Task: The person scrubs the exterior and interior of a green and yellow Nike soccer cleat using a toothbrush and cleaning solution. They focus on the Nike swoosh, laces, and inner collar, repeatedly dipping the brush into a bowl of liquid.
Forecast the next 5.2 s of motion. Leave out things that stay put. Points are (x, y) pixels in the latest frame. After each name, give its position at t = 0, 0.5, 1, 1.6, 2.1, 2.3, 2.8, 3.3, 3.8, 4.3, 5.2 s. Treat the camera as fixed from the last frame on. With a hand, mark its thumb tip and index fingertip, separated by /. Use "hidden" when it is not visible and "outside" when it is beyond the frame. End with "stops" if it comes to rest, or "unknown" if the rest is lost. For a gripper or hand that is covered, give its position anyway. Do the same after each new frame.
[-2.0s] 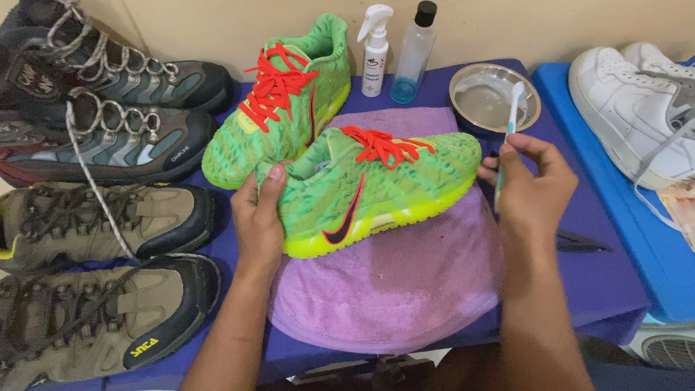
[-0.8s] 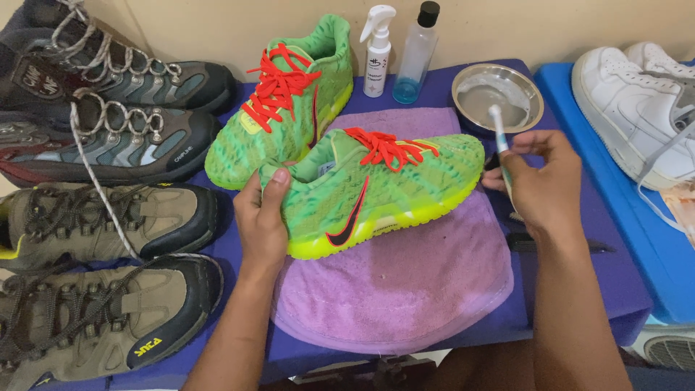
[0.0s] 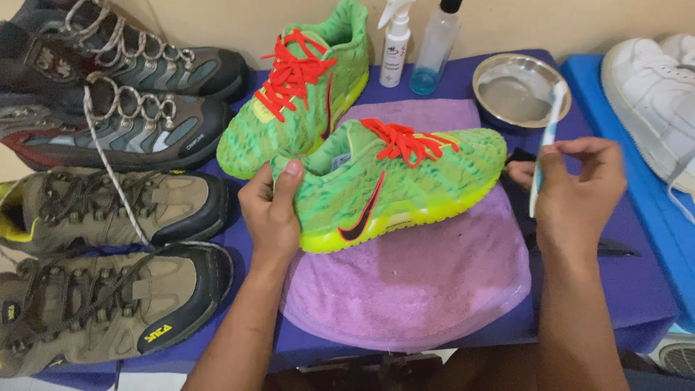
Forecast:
white and blue toothbrush: (546, 147) (554, 134) (544, 152) (447, 198) (435, 196) (432, 200) (450, 183) (457, 165) (435, 183) (457, 135) (413, 196)
left hand: (294, 165)/(306, 172) (283, 159)/(300, 162) (288, 159)/(307, 157) (292, 156)/(310, 165) (291, 159)/(310, 160) (291, 159)/(311, 155) (292, 161)/(308, 188) (293, 161)/(310, 185) (291, 163)/(307, 189) (293, 162)/(303, 193) (294, 163)/(308, 186)
right hand: (548, 147)/(569, 147) (553, 153)/(580, 142) (541, 163)/(547, 153) (439, 203)/(432, 193) (373, 222)/(411, 199) (365, 231)/(408, 203) (379, 195)/(431, 186) (387, 185)/(437, 170) (363, 225)/(408, 193) (385, 176)/(431, 145) (344, 237)/(384, 215)

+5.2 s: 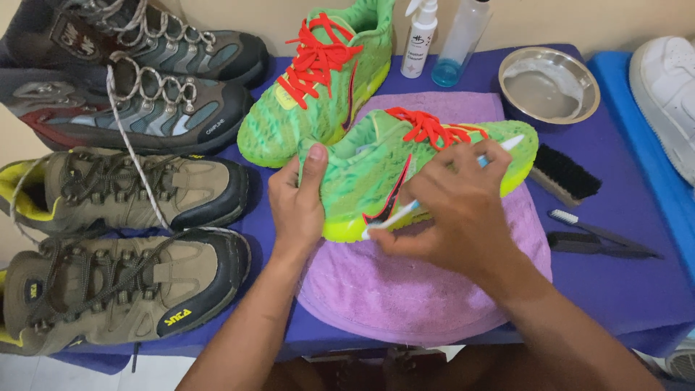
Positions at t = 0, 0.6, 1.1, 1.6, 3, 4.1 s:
white and blue toothbrush: (440, 188) (438, 200) (474, 184) (473, 176) (457, 178) (466, 185)
left hand: (317, 150)/(330, 175) (318, 150)/(318, 188) (319, 152)/(292, 124) (356, 178)/(352, 153) (375, 142)/(377, 134) (380, 145)/(379, 140)
right hand: (367, 228)/(409, 207) (362, 240)/(407, 222) (396, 206)/(446, 190) (392, 202)/(439, 182) (373, 205)/(426, 178) (389, 221)/(436, 195)

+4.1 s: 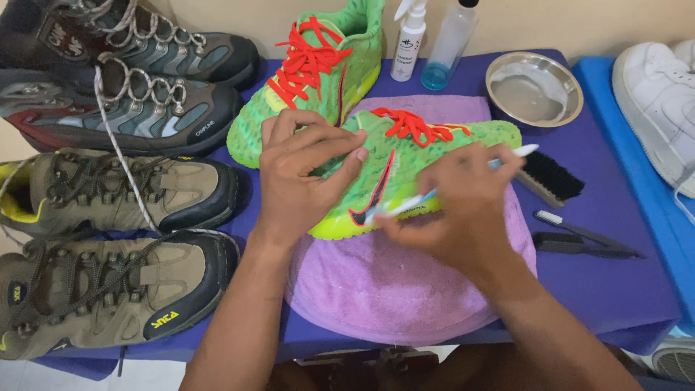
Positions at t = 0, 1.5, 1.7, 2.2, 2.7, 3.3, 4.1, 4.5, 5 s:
white and blue toothbrush: (452, 187) (496, 177) (470, 190) (499, 169) (485, 183) (490, 185) (516, 187) (504, 184) (519, 184)
right hand: (377, 222)/(423, 196) (408, 195)/(469, 188) (393, 226)/(439, 204) (416, 187)/(481, 171) (404, 208)/(461, 190) (406, 207)/(461, 193) (428, 211)/(491, 189) (416, 202)/(479, 177) (437, 201)/(486, 190)

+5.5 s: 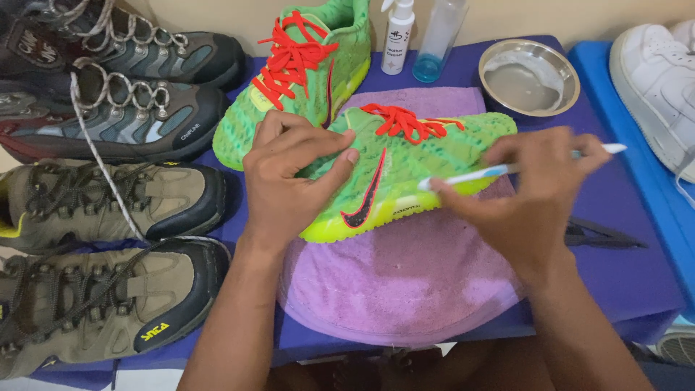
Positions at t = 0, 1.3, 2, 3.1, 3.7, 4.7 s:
white and blue toothbrush: (519, 166) (545, 176) (545, 187) (544, 180) (519, 192) (514, 194)
left hand: (355, 146)/(353, 141) (346, 148)/(366, 131) stops
right hand: (429, 183)/(495, 162) (486, 170)/(528, 172) (482, 184)/(527, 184) (490, 173)/(527, 176) (454, 198)/(500, 191) (448, 203)/(491, 200)

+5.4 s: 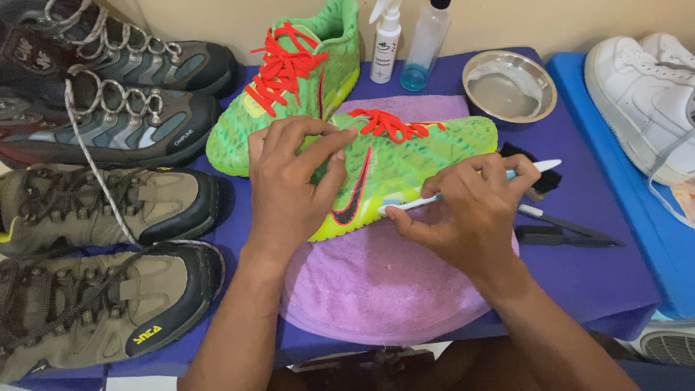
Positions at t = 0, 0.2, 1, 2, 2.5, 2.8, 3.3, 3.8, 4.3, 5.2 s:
white and blue toothbrush: (468, 189) (487, 168) (480, 177) (474, 206) (448, 208) (434, 207) (435, 208) (450, 167) (438, 147) (407, 182)
right hand: (383, 203)/(430, 198) (403, 183)/(459, 176) (394, 203)/(444, 187) (398, 216)/(446, 206) (372, 227)/(415, 217) (362, 225)/(401, 213) (360, 226)/(404, 212) (375, 178)/(424, 170) (368, 184)/(409, 158) (338, 225)/(372, 204)

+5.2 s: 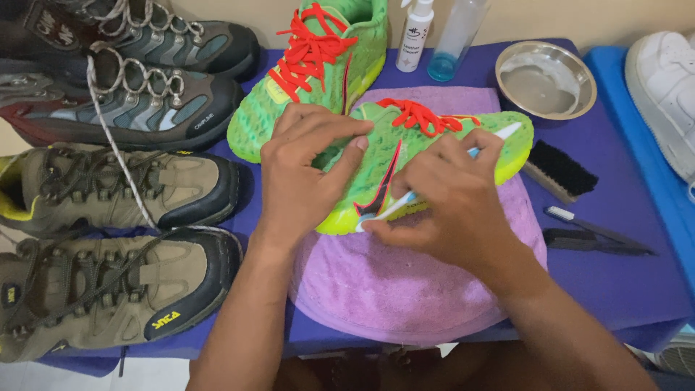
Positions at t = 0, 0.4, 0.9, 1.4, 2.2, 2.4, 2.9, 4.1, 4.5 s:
green Nike shoe with red laces: (404, 160) (402, 160) (400, 151) (406, 165) (406, 162) (407, 165) (406, 160) (399, 156) (389, 156)
white and blue toothbrush: (437, 178) (449, 166) (429, 179) (475, 130) (469, 129) (481, 119) (446, 133) (449, 138) (423, 157)
left hand: (363, 136)/(370, 127) (361, 135)/(365, 126) (364, 136)/(368, 128) (362, 136)/(367, 127) (359, 135)/(367, 126) (359, 135)/(369, 127) (357, 135)/(369, 126) (338, 130)/(364, 107) (323, 136)/(361, 106)
right hand: (361, 219)/(398, 200) (362, 200)/(412, 179) (349, 218)/(383, 197) (385, 160)/(439, 137) (383, 164)/(438, 137) (403, 135)/(461, 117) (376, 165)/(427, 129) (365, 165)/(420, 142) (340, 189)/(393, 172)

